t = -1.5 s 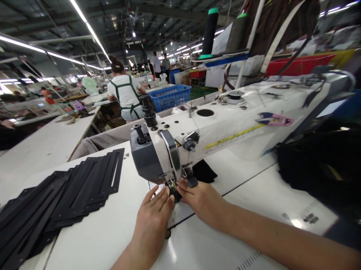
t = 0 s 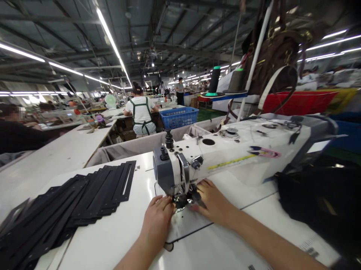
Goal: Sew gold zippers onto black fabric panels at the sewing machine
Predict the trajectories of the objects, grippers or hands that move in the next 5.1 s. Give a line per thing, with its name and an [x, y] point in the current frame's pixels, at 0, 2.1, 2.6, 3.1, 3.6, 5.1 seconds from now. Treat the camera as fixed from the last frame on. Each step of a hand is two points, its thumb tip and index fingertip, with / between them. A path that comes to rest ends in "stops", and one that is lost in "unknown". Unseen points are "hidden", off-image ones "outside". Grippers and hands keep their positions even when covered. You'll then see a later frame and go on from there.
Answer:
black fabric panel with gold zipper: [189, 197] [218, 226] [213, 226] [213, 223] [212, 221] [212, 218]
left hand: [173, 205]/[177, 207] [182, 228]/[187, 221] [174, 217]/[181, 212] [178, 215]/[181, 211] [176, 211]/[181, 207] [171, 212]/[178, 210]

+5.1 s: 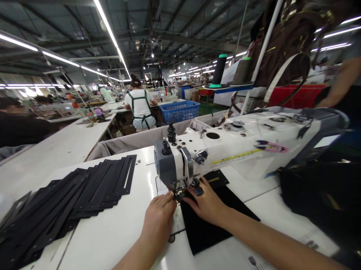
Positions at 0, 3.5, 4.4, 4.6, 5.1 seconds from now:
black fabric panel with gold zipper: [213, 211] [326, 193] stops
black fabric panel with gold zipper: hidden [216, 263] [240, 236] [213, 244] [223, 257]
left hand: [172, 206]/[179, 204] [192, 261]/[190, 257] [193, 245]/[199, 242] [186, 259]/[193, 250] outside/[190, 235]

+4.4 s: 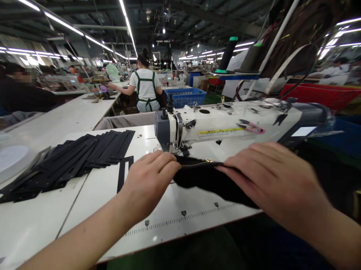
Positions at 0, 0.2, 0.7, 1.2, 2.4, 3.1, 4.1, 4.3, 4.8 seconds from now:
black fabric panel with gold zipper: [206, 176] [188, 187] [195, 201] [193, 194] [197, 199] [194, 193] [198, 195] [199, 191] [201, 189]
black slotted zipper frame strip: [125, 174] [125, 174] [125, 174] [125, 174] [123, 181] [148, 199] [190, 181] [192, 177] [194, 180]
left hand: [172, 172]/[176, 173] [167, 185]/[173, 184] [187, 230]/[173, 183] [189, 223]/[171, 176] [152, 217]/[148, 190] [136, 211]/[148, 189] [167, 180]/[175, 174] stops
right hand: [221, 175]/[219, 176] [204, 225]/[194, 223] [193, 172]/[196, 174] [202, 175]/[200, 166] [179, 195]/[174, 177] [179, 188]/[173, 171] [182, 185]/[173, 171] [182, 184]/[174, 171] [184, 183]/[180, 167]

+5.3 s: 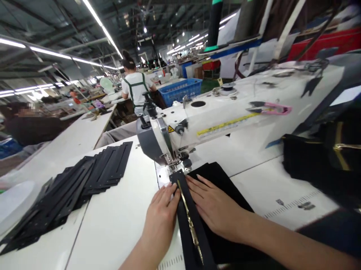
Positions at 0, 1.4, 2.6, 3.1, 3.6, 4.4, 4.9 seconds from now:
black fabric panel with gold zipper: [215, 211] [207, 192] [211, 185] [211, 186] [210, 192] stops
black slotted zipper frame strip: [191, 224] [186, 205] [181, 188] [175, 190] [180, 197] [183, 207] [183, 202]
left hand: [172, 201]/[181, 191] [173, 189]/[180, 179] unknown
right hand: [196, 203]/[177, 187] [193, 191]/[175, 177] [183, 188]/[177, 169] [184, 187]/[179, 169] [187, 187]/[179, 170] [184, 197]/[182, 169] [183, 198]/[183, 169]

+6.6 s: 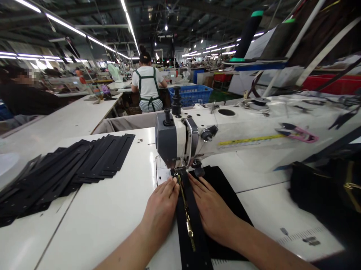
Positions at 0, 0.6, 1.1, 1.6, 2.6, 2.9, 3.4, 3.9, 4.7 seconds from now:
black fabric panel with gold zipper: [215, 210] [215, 209] [213, 210] [211, 198] [217, 202] [216, 195] [211, 182] [210, 174] [209, 178]
black slotted zipper frame strip: [189, 219] [189, 217] [189, 219] [188, 208] [188, 206] [188, 199] [184, 187] [183, 183] [185, 188]
left hand: [172, 195]/[181, 186] [175, 194]/[181, 185] [174, 192]/[181, 186] [173, 186]/[179, 185] [176, 204]/[184, 198] [177, 199]/[183, 193] [177, 186]/[182, 182] [176, 193]/[183, 186] [177, 194]/[184, 188]
right hand: [190, 204]/[177, 186] [192, 204]/[178, 186] [189, 201]/[177, 184] [193, 212]/[179, 192] [206, 259]/[192, 246] [202, 242]/[191, 234] [192, 212]/[184, 209] [179, 197]/[180, 184] [187, 178]/[188, 179]

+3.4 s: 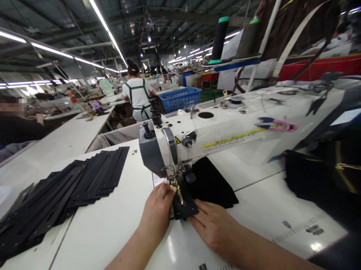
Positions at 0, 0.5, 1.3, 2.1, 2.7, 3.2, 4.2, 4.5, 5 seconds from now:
black fabric panel with gold zipper: [208, 186] [206, 178] [205, 182] [206, 186] [207, 178] [203, 172] [202, 171] stops
black slotted zipper frame strip: [181, 195] [180, 191] [183, 195] [181, 197] [180, 191] [177, 185] [177, 183] [176, 184] [174, 184]
left hand: [174, 195]/[179, 190] [174, 203]/[180, 195] [175, 204]/[182, 196] [176, 219]/[184, 210] [175, 207]/[183, 202] [173, 191]/[177, 188] [173, 193]/[178, 191] [170, 194]/[178, 191] [168, 193]/[175, 193]
right hand: [192, 221]/[184, 219] [178, 207]/[178, 192] [184, 184]/[186, 185] [195, 224]/[182, 218] [190, 208]/[183, 210] [187, 194]/[180, 196] [186, 191]/[177, 193] [184, 191]/[178, 190] [180, 188]/[175, 185]

